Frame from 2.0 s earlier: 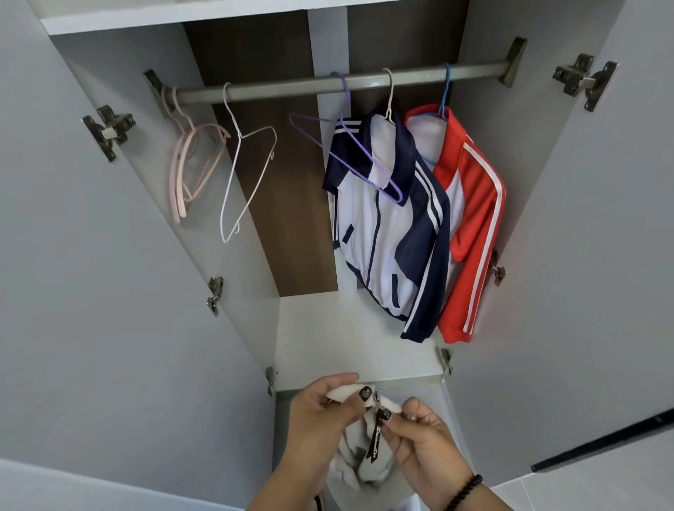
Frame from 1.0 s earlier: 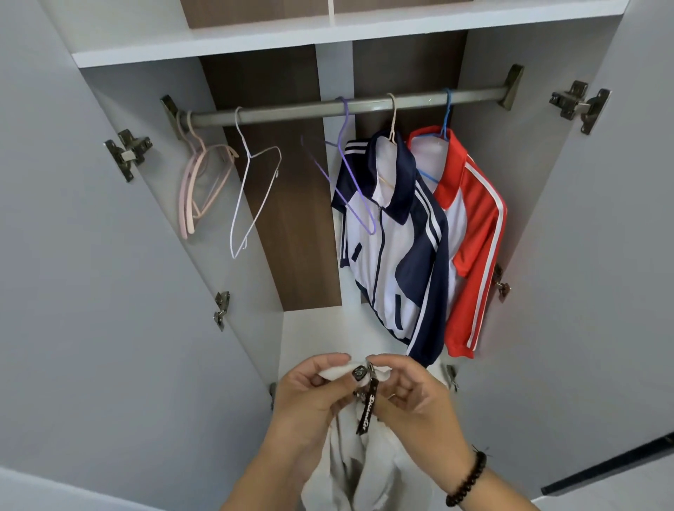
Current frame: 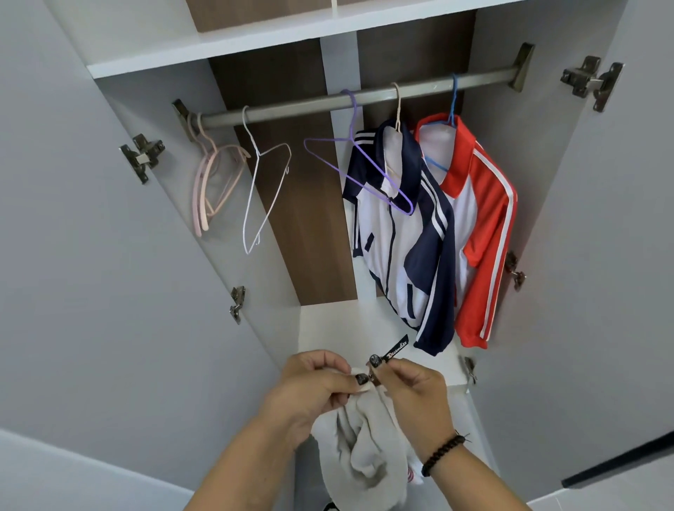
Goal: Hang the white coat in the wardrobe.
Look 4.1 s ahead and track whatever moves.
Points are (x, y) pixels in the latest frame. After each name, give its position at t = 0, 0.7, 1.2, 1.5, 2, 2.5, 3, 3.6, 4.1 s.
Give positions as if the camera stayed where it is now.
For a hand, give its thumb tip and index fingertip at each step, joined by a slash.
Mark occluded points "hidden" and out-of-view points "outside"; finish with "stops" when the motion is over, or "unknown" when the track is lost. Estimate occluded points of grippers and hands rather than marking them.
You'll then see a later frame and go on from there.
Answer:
white zip-up coat with red stripes: (361, 448) (371, 446) (368, 441) (370, 429) (358, 407) (351, 422) (360, 435) (355, 422) (329, 380)
left hand: (361, 391)/(349, 376) (359, 363)/(373, 349) (367, 331)/(391, 308) (354, 340)/(380, 311) (335, 313)/(361, 278) (331, 301)/(354, 297) (348, 349)/(365, 330) (322, 353)/(344, 336) (276, 298)/(286, 290)
right hand: (374, 368)/(374, 384) (385, 379)/(384, 385) (377, 368)/(380, 374) (375, 378)/(377, 380) (373, 358)/(369, 359) (345, 353)/(340, 353) (354, 381)/(356, 378) (375, 381)/(376, 381) (348, 318)/(351, 318)

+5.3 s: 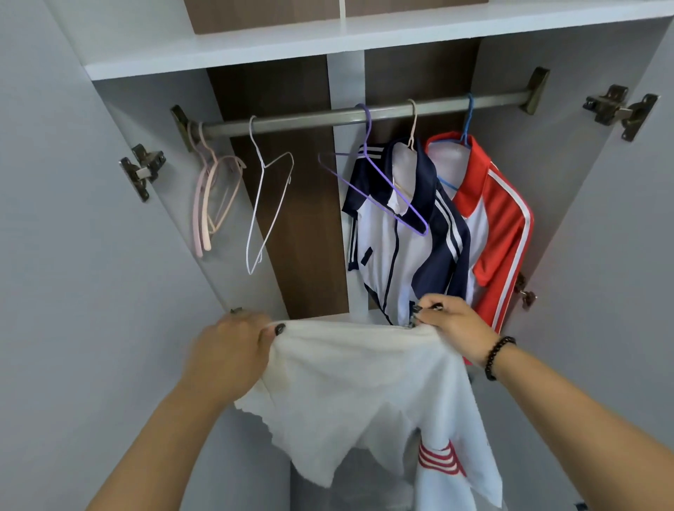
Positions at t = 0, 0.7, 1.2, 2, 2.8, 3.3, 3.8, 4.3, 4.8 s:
white zip-up coat with red stripes: (374, 395) (390, 385) (345, 413) (410, 398) (368, 415) (390, 430) (454, 462) (452, 441) (405, 371)
left hand: (270, 318)/(262, 333) (379, 267)/(379, 295) (262, 332)/(245, 366) (362, 291)/(370, 329) (260, 308)/(261, 321) (334, 332)/(341, 360) (420, 390)/(428, 399) (428, 336)/(427, 320) (405, 293)/(392, 280)
right hand: (415, 316)/(427, 323) (400, 273)/(402, 274) (404, 306)/(402, 309) (385, 267)/(387, 281) (453, 328)/(475, 334) (411, 304)/(422, 304) (412, 375)/(408, 374) (459, 426)/(466, 422) (428, 352)/(438, 352)

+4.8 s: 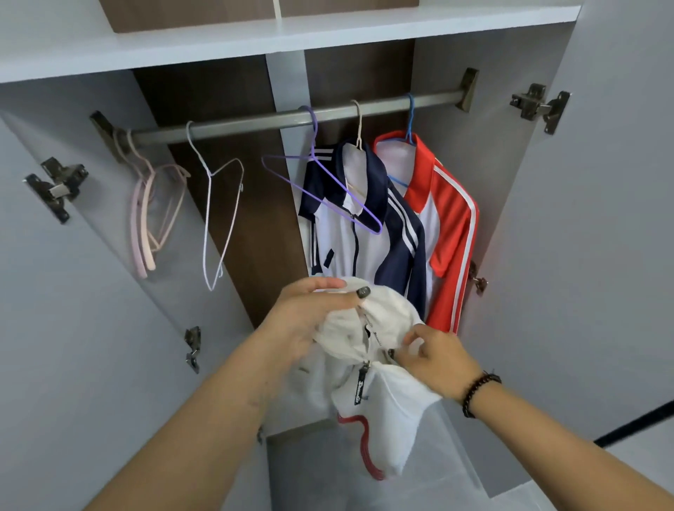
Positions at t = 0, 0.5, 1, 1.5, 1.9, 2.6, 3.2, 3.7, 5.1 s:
white zip-up coat with red stripes: (371, 374) (313, 410) (296, 377) (308, 286) (304, 261) (289, 268) (273, 290) (296, 257) (301, 294)
purple hanger: (318, 182) (318, 182) (318, 182) (318, 182) (321, 180) (324, 173) (337, 206) (319, 229) (255, 200)
left hand: (363, 296)/(349, 284) (261, 334)/(258, 327) (264, 320)/(258, 323) (270, 235)/(271, 244) (260, 201)/(257, 217) (248, 212)/(243, 225) (227, 222)/(228, 243) (274, 178)/(276, 199) (234, 214)/(242, 238)
right hand: (392, 351)/(401, 349) (337, 357)/(355, 359) (317, 339)/(331, 317) (337, 238)/(336, 240) (312, 174)/(322, 157) (310, 136)/(306, 142) (323, 192)/(322, 191) (294, 216)/(300, 221) (340, 255)/(330, 249)

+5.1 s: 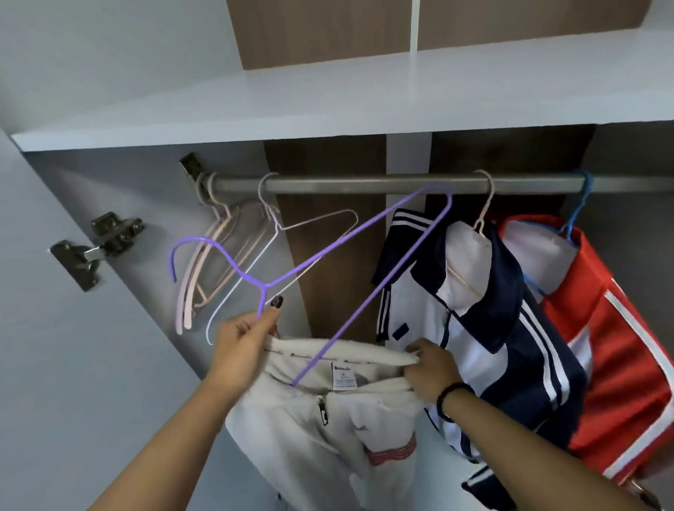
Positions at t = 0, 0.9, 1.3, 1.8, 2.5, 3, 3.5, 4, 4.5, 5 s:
white zip-up coat with red stripes: (332, 427) (331, 408) (324, 410) (328, 409) (361, 422) (382, 436) (401, 424) (452, 398) (459, 357) (458, 362)
purple hanger: (311, 284) (274, 326) (281, 342) (282, 352) (339, 366) (390, 365) (403, 344) (445, 283) (442, 236) (484, 239)
left hand: (275, 304)/(274, 338) (258, 378)/(244, 389) (255, 344)/(244, 376) (267, 351)/(235, 375) (351, 386)/(347, 383) (344, 392)/(340, 370) (345, 342)/(345, 338) (338, 293)/(349, 282) (343, 311)/(353, 300) (365, 314)/(378, 299)
right hand: (411, 369)/(401, 352) (366, 289)/(350, 219) (393, 293)/(365, 271) (391, 302)/(375, 271) (373, 343)/(363, 334) (413, 360)/(434, 375) (419, 349)/(449, 366) (469, 282)/(472, 302) (449, 253)/(444, 245) (480, 266)/(478, 254)

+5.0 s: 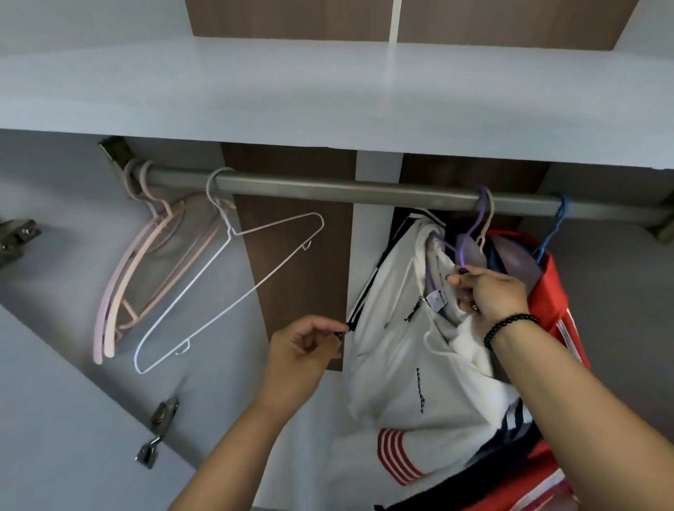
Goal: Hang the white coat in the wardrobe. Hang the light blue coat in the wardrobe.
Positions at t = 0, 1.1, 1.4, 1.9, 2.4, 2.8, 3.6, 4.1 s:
white zip-up coat with red stripes: (421, 374) (422, 393) stops
purple hanger: (460, 258) (491, 264) stops
left hand: (333, 340)/(349, 328) (349, 471)/(357, 450) outside outside unknown
right hand: (454, 286)/(452, 272) (380, 466)/(392, 415) outside outside unknown

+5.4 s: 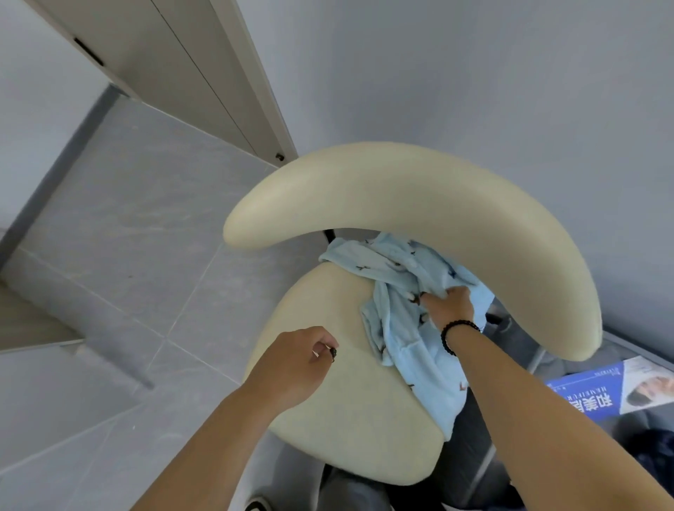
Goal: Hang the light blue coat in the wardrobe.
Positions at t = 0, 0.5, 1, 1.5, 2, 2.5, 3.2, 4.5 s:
light blue fleece coat: (416, 316) (403, 351) (343, 480) hidden hidden hidden hidden hidden
left hand: (325, 349)/(340, 348) (328, 364)/(327, 318) (273, 375)/(259, 294) unknown
right hand: (425, 296)/(443, 293) (401, 299)/(389, 301) outside unknown

